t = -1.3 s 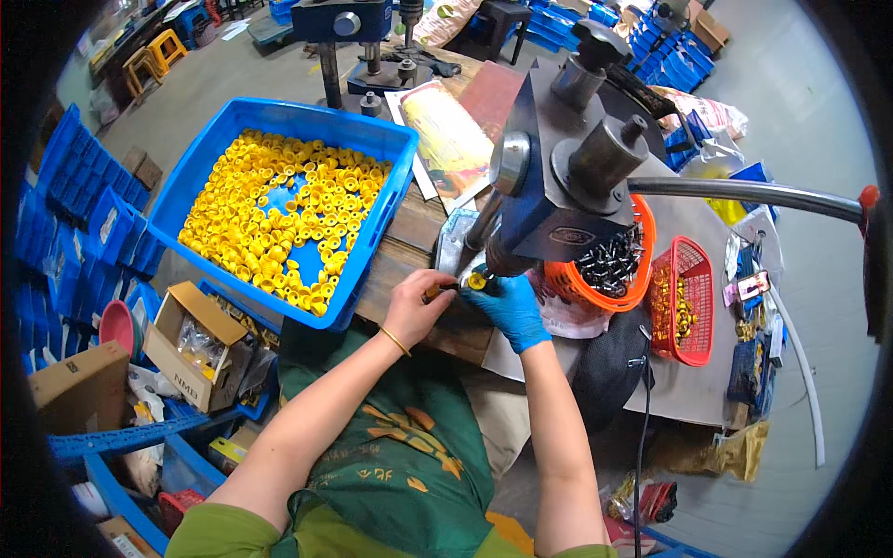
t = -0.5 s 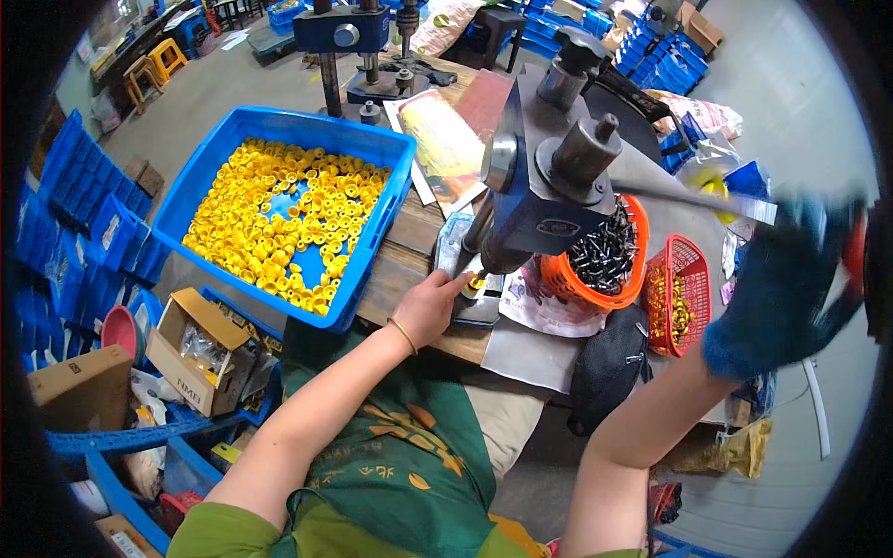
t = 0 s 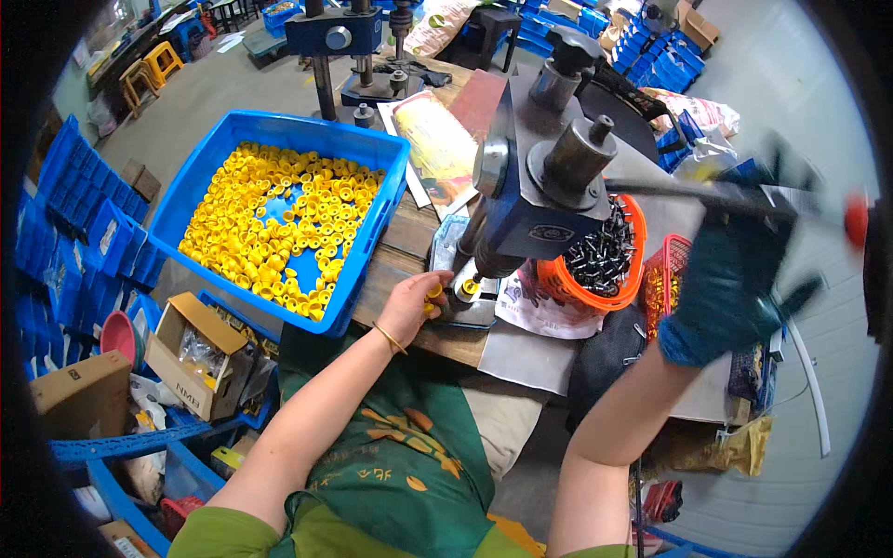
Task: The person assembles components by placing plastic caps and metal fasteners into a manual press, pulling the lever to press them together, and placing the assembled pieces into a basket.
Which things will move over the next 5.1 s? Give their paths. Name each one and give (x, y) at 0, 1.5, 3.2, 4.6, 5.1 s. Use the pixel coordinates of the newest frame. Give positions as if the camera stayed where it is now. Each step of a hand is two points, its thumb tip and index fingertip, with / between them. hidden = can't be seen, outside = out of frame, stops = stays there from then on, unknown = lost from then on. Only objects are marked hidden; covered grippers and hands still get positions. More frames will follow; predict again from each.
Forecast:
metal press lever with red knob: (742, 204) (760, 192) (760, 192) (760, 192) (653, 314)
yellow plastic cap: (435, 292) (475, 291) stops
yellow plastic cap: (428, 307) (438, 311) (448, 284) (421, 292) (430, 294)
black metal fastener: hidden (511, 289) (476, 288) hidden hidden
left hand: (447, 282)/(457, 277) (439, 289)/(448, 277) (448, 286)/(450, 280) (432, 290)/(436, 276) (439, 293)/(445, 275)
right hand: (791, 310)/(778, 228) (524, 291)/(524, 285) (535, 275)/(537, 260) (476, 305)/(488, 297) (761, 337)/(722, 325)

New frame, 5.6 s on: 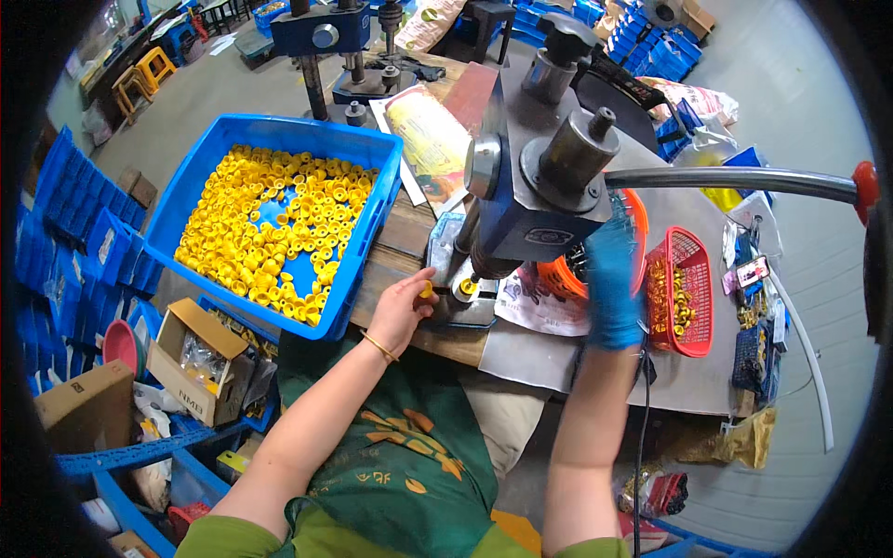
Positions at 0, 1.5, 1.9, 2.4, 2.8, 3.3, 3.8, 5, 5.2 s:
metal press lever with red knob: (746, 177) (746, 177) (746, 177) (750, 182) (656, 305) (750, 183) stops
yellow plastic cap: (426, 290) (466, 287) (466, 287) (466, 287) (466, 287) (468, 288) (474, 281) (508, 298) (507, 295)
handful of yellow plastic caps: hidden hidden (305, 232) (301, 221) (314, 230) (340, 241) (412, 285) (459, 288) (460, 287)
left hand: (427, 285)/(433, 270) (309, 265)/(294, 225) (317, 236)/(309, 228) (288, 202)/(303, 194) (307, 210)/(318, 205) (342, 218)/(356, 211) (419, 266)/(425, 258) (469, 296)/(467, 274) (469, 297)/(468, 272)
right hand: (581, 235)/(579, 213) (527, 286)/(527, 278) (473, 289)/(475, 278) (821, 264)/(807, 202) (693, 316)/(705, 349) (475, 295)/(482, 284) (468, 293)/(475, 281) (495, 303)/(509, 287) (494, 301)/(506, 286)

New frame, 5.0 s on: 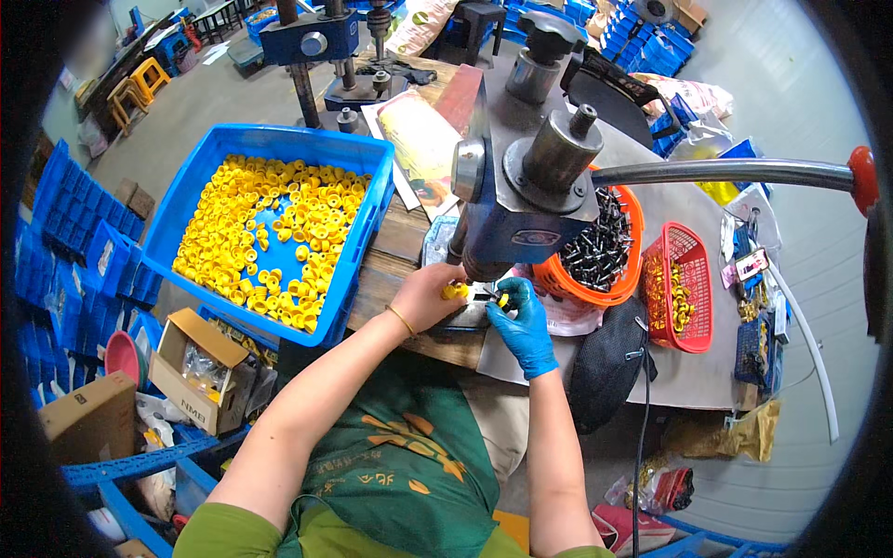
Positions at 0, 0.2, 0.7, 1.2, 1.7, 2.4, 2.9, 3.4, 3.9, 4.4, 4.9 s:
metal press lever with red knob: (742, 170) (742, 170) (742, 170) (737, 164) (699, 268) (744, 171) (744, 171) (744, 171) (744, 171) (593, 326) (738, 169)
yellow plastic cap: (502, 300) (501, 296) (465, 287) (460, 288) (460, 288) (657, 266) hidden hidden hidden hidden hidden
handful of yellow plastic caps: (453, 292) (454, 290) (413, 309) (410, 307) (421, 305) (444, 295) (438, 290) (417, 298) (414, 303) (420, 300) (415, 292)
black metal fastener: hidden hidden hidden hidden hidden hidden hidden (500, 286) (464, 291) stops
left hand: (464, 298)/(461, 277) (463, 300)/(462, 274) (427, 286)/(428, 277) (416, 288)/(421, 282) (429, 285)/(433, 279) (462, 298)/(456, 282) (460, 294)/(453, 278) (438, 295)/(436, 285) (438, 300)/(435, 290) (441, 299)/(440, 289) (438, 292)/(435, 283)
right hand: (490, 305)/(504, 289) (489, 303)/(500, 288) (463, 298)/(471, 280) (738, 208)/(730, 149) (775, 336)/(731, 322) (652, 271)/(661, 267) (615, 246)/(622, 248) (508, 284)/(509, 274) (482, 292)/(486, 282) (679, 394)/(607, 428) (473, 297)/(474, 284)

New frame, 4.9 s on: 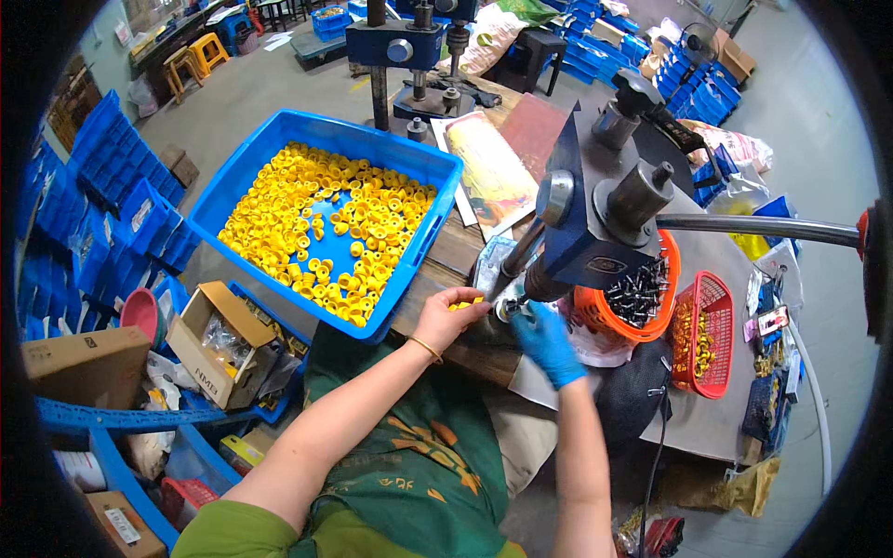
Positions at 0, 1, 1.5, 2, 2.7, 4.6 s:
metal press lever with red knob: (770, 226) (770, 226) (770, 226) (653, 345) (764, 222) (680, 340)
handful of yellow plastic caps: (462, 304) (461, 306) (459, 315) (466, 321) (484, 307) (471, 311)
yellow plastic cap: (508, 308) (516, 307) (508, 307) (508, 307) (690, 308) hidden
left hand: (485, 307)/(482, 298) (465, 275)/(475, 289) (471, 293)/(475, 287) (483, 303)/(486, 299) (499, 317)/(495, 301) (492, 318)/(490, 307)
right hand: (517, 316)/(519, 304) (509, 313)/(519, 302) (648, 258)/(652, 226) (738, 415)/(674, 438) (677, 310)/(684, 306) (734, 354)/(723, 361)

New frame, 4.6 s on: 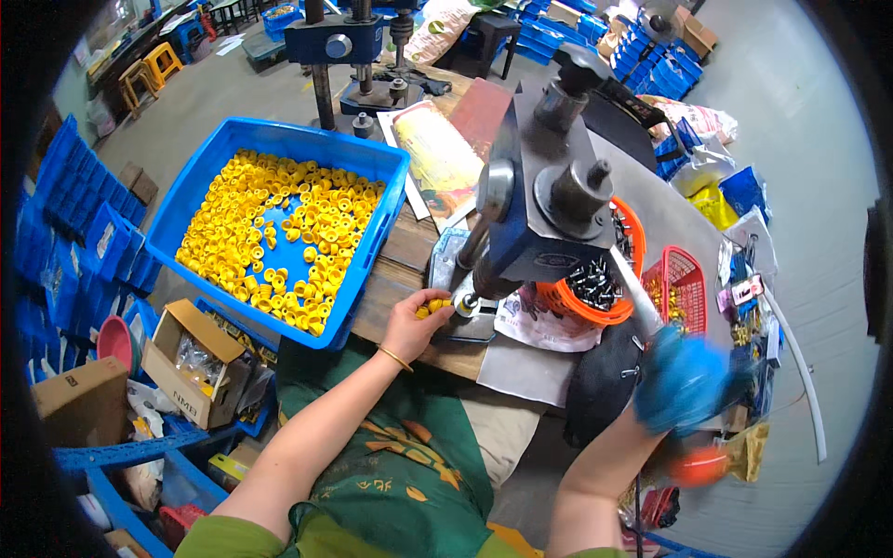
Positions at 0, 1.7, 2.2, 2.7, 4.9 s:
metal press lever with red knob: (653, 321) (750, 200) (618, 326) (739, 195) (745, 194)
left hand: (454, 313)/(450, 301) (447, 303)/(445, 294) (449, 299)/(452, 293) (441, 298)/(440, 287) (447, 306)/(444, 295)
right hand: (709, 342)/(698, 347) (474, 319)/(482, 305) (672, 300)/(699, 300) (585, 265)/(573, 242) (749, 244)/(732, 195)

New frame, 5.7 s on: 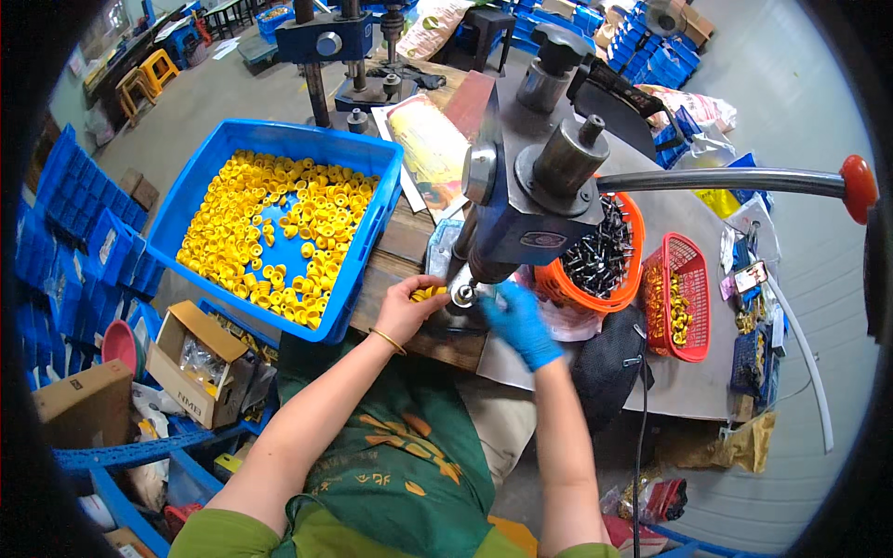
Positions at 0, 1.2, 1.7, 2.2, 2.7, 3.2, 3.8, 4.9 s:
metal press lever with red knob: (742, 179) (742, 179) (597, 329) (749, 181) stops
handful of yellow plastic caps: (426, 293) (428, 298) (435, 299) (424, 289) (425, 296) (426, 303) (417, 307) (433, 312)
yellow plastic cap: (462, 293) (471, 291) (471, 292) (471, 292) (696, 305) hidden hidden hidden
left hand: (453, 297)/(448, 286) (448, 295)/(449, 279) (451, 303)/(449, 283) (443, 287)/(443, 277) (471, 305)/(468, 290) (430, 294)/(440, 275) (421, 296)/(432, 282) (439, 295)/(450, 284)
right hand: (501, 294)/(502, 278) (499, 287)/(509, 275) (696, 383)/(615, 419) (490, 294)/(495, 283) (681, 297)/(689, 297) (622, 257)/(630, 256) (473, 293)/(477, 284) (681, 234)/(668, 195)

